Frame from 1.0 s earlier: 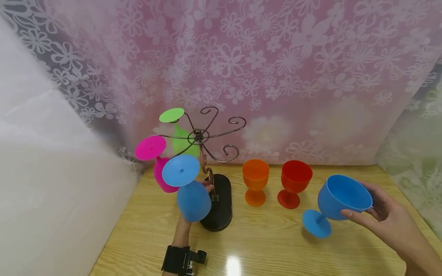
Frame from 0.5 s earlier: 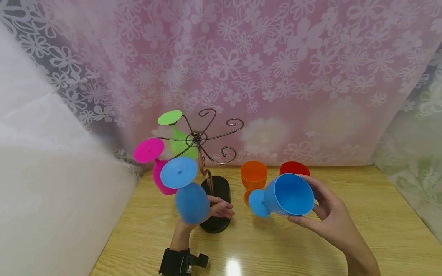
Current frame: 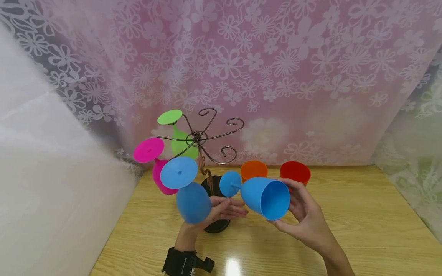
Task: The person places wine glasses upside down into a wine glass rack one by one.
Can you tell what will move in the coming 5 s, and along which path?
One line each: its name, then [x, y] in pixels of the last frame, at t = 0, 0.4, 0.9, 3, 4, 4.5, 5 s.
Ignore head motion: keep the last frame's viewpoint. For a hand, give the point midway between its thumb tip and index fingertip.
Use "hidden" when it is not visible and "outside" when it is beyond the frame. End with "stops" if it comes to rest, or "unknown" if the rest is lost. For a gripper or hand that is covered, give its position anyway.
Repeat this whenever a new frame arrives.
blue plastic wine glass: [258, 195] [251, 199] [252, 200] [249, 180] [232, 190] [242, 186] [239, 187]
left hand: [240, 201] [242, 193] [245, 192] [212, 177] [215, 178] stops
right hand: [278, 200] [267, 204] [271, 205] [260, 190] [242, 200] [252, 196] [247, 196]

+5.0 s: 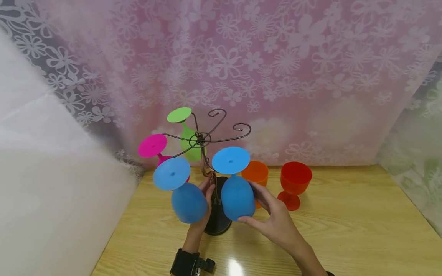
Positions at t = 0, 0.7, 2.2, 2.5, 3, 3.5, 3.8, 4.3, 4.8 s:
blue plastic wine glass: [237, 191] [193, 197] stops
red plastic wine glass: [294, 183] [294, 183] [293, 184] [295, 187] [303, 191] [289, 197] [271, 194] [257, 196] [255, 196]
right hand: [247, 198] [315, 173] [301, 176] [301, 178] [309, 184] [305, 194] [292, 196] [277, 200] [274, 201]

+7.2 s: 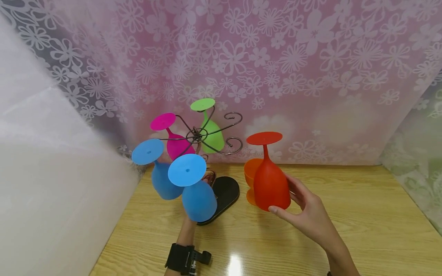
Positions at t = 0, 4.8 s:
red plastic wine glass: [270, 179] [211, 197]
orange plastic wine glass: [251, 177] [266, 186]
left hand: [194, 187] [230, 203]
right hand: [277, 190] [271, 181]

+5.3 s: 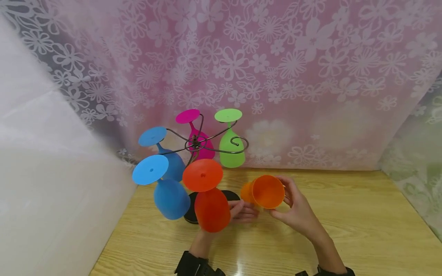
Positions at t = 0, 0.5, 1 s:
orange plastic wine glass: [264, 192] [258, 199] [264, 211]
left hand: [253, 203] [249, 194] [259, 203]
right hand: [273, 194] [265, 200] [272, 201]

